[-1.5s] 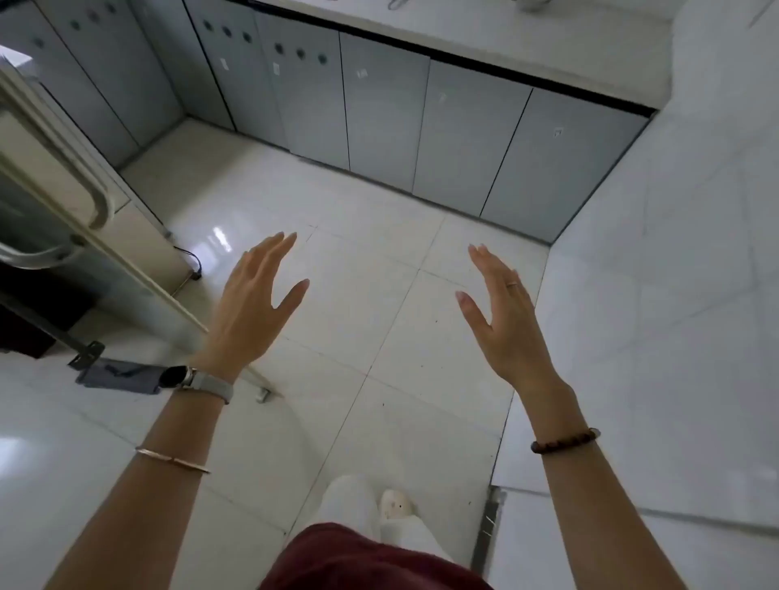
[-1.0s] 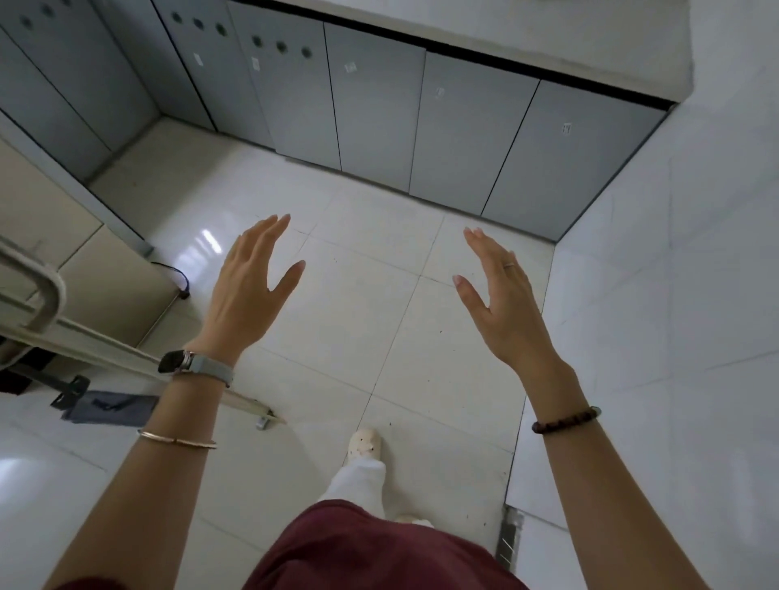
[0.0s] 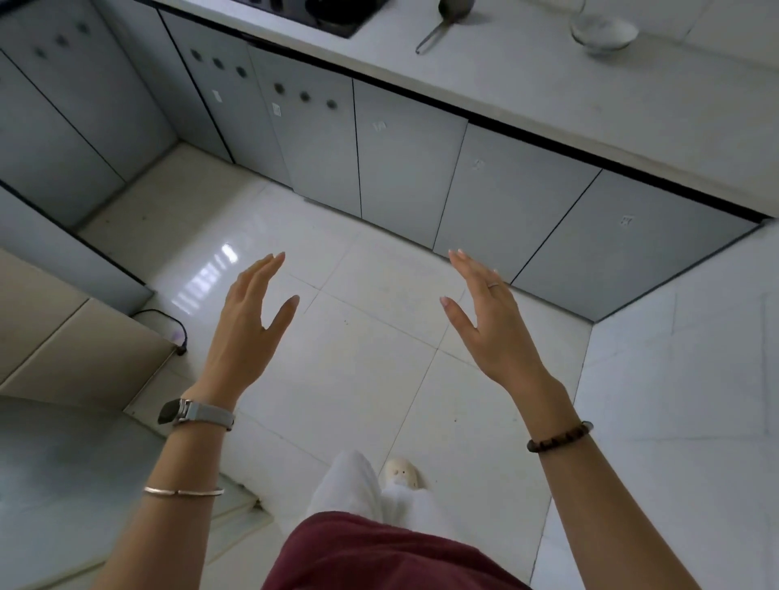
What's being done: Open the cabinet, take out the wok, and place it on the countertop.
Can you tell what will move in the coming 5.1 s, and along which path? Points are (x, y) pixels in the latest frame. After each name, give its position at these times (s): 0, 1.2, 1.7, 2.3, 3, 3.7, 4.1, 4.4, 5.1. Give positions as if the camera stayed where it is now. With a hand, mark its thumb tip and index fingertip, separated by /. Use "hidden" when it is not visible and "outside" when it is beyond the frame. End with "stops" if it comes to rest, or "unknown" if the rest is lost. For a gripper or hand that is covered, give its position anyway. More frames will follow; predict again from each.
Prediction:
grey cabinet door: (514, 207) (514, 207) (514, 207) (514, 207) (507, 203) (517, 227) (531, 252) (544, 264) (555, 269)
left hand: (294, 298)/(280, 255) (355, 86)/(351, 62) (402, 71)/(401, 55) (436, 98)/(435, 90) (441, 111)/(443, 101) (438, 111)/(443, 102) (471, 141)/(476, 131) (497, 165)/(501, 153) (488, 146)/(489, 143)
right hand: (446, 296)/(454, 253) (446, 101)/(457, 79) (473, 88)/(485, 74) (485, 120)/(486, 127) (493, 121)/(490, 116) (501, 168)/(491, 170) (551, 217)/(534, 226) (595, 229)/(574, 244) (598, 172)/(589, 176)

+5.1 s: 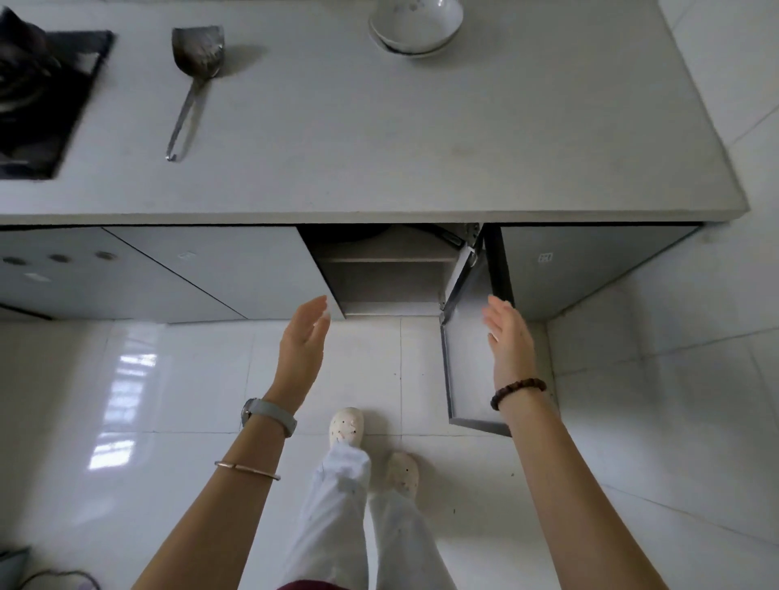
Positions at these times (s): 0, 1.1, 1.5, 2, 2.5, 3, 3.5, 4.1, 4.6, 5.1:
grey cabinet door: (237, 270) (237, 261) (233, 269) (203, 292) (170, 316) (117, 334) stops
left hand: (326, 316)/(327, 299) (256, 226)/(266, 221) (245, 240)/(262, 238) (193, 316)/(204, 312) (97, 371)/(119, 370) outside/(12, 385) outside (153, 347)/(121, 312) (271, 324)/(253, 295) (329, 286)/(318, 263)
right hand: (499, 306)/(488, 297) (319, 213)/(325, 178) (324, 237)/(337, 193) (293, 307)/(300, 256) (171, 316)/(178, 263) (63, 334)/(64, 283) (90, 319)/(93, 265) (274, 324)/(284, 273) (352, 305)/(365, 273) (390, 269)/(400, 245)

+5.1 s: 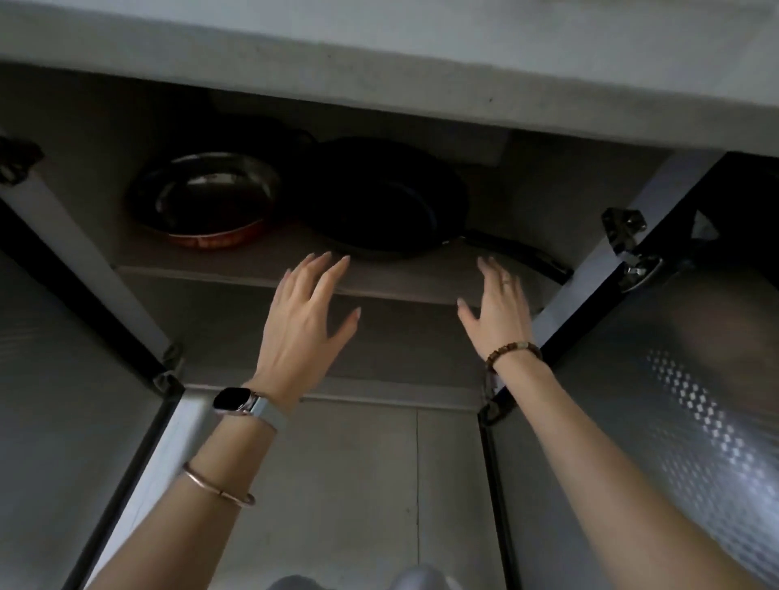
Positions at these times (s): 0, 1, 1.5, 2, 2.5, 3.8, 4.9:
black wok: (382, 198) (382, 200) (372, 245) (338, 253) hidden outside outside
left hand: (356, 308)/(341, 257) (357, 309)/(349, 277) (452, 356)/(459, 367) (520, 444)/(543, 479) unknown
right hand: (462, 297)/(482, 257) (426, 290)/(433, 295) (430, 378)/(435, 381) (504, 500)/(500, 497) unknown

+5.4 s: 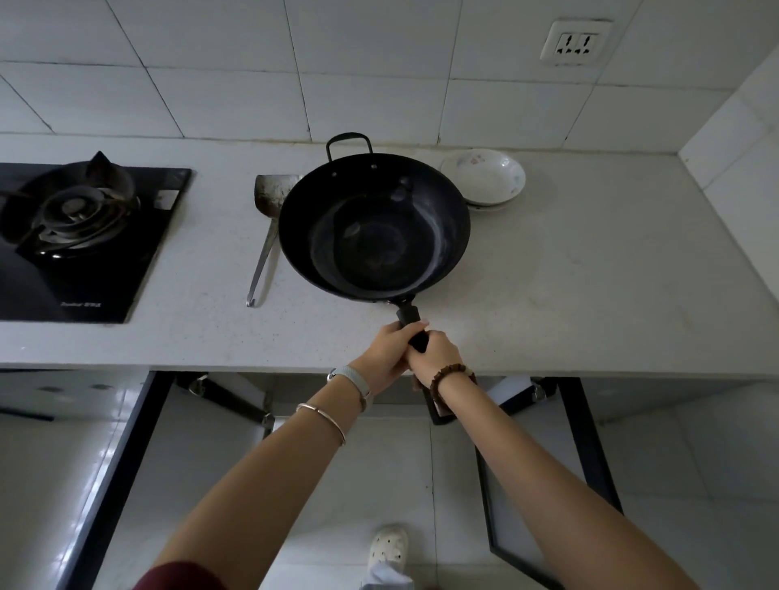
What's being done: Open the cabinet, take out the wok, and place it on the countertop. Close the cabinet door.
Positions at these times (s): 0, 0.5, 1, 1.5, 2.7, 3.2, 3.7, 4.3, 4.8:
grey cabinet door: (545, 468) (545, 468) (545, 468) (545, 468) (545, 468) (545, 468) (545, 468) (564, 492) (572, 505)
grey cabinet door: (177, 474) (177, 474) (177, 474) (181, 463) (256, 427) (269, 411) (280, 396) stops
left hand: (429, 325)/(432, 331) (410, 364)/(410, 355) (255, 530)/(261, 510) outside/(34, 578) (257, 506)/(269, 495) unknown
right hand: (407, 341)/(415, 343) (413, 369)/(406, 380) (405, 489)/(373, 488) (229, 564)/(230, 519) (395, 527)/(393, 487) (470, 476)/(464, 440) (455, 448)/(450, 416) (640, 550)/(646, 535) (651, 584)/outside

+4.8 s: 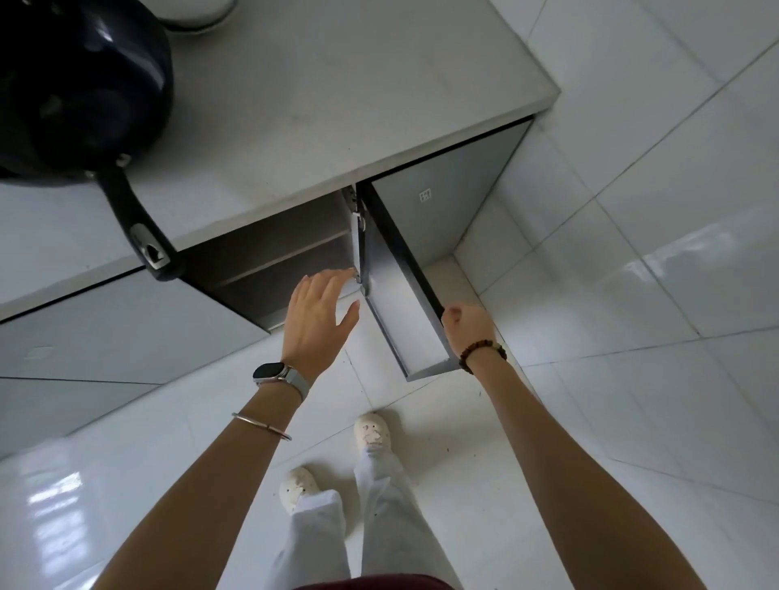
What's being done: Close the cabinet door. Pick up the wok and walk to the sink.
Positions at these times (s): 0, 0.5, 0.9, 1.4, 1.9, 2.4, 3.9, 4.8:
black wok: (58, 85) (58, 85) (58, 85) (58, 85) (58, 85) (32, 72) outside hidden
grey cabinet door: (408, 292) (342, 294) (272, 276) (257, 243) (246, 229) (246, 229) (246, 229) hidden
left hand: (356, 301)/(349, 274) (218, 357)/(211, 328) (84, 355)/(70, 325) (83, 283)/(62, 259) (82, 257)/(88, 248) (143, 175)/(160, 181) outside unknown
right hand: (455, 309)/(451, 331) (336, 331)/(321, 341) (239, 266)/(231, 288) (219, 224)/(195, 245) (196, 216)/(180, 257) (112, 222)/(104, 216) outside unknown

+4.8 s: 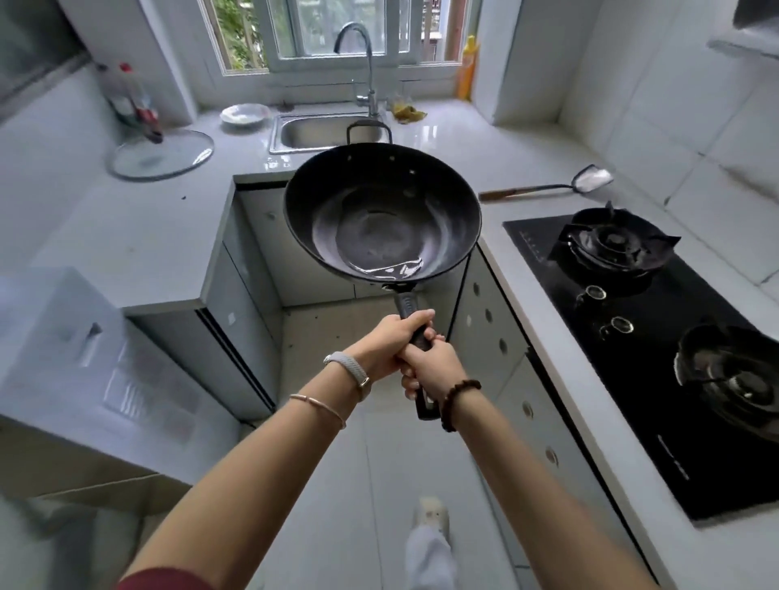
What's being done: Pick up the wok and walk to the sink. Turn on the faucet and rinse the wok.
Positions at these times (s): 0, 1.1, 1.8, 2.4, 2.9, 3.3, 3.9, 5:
black wok: (382, 213) (264, 127) (271, 97) (274, 103) (273, 107) (272, 108) stops
left hand: (434, 313)/(426, 336) (317, 168)/(316, 171) (316, 126)/(316, 128) (317, 126)/(317, 128) (316, 131)/(317, 135) (315, 131)/(318, 136) (291, 133)/(288, 137) (309, 91)/(304, 79)
right hand: (398, 351)/(410, 353) (301, 185)/(310, 180) (306, 136)/(311, 134) (311, 136)/(313, 133) (305, 141)/(308, 143) (306, 142)/(308, 146) (330, 104)/(328, 116) (353, 83)/(352, 77)

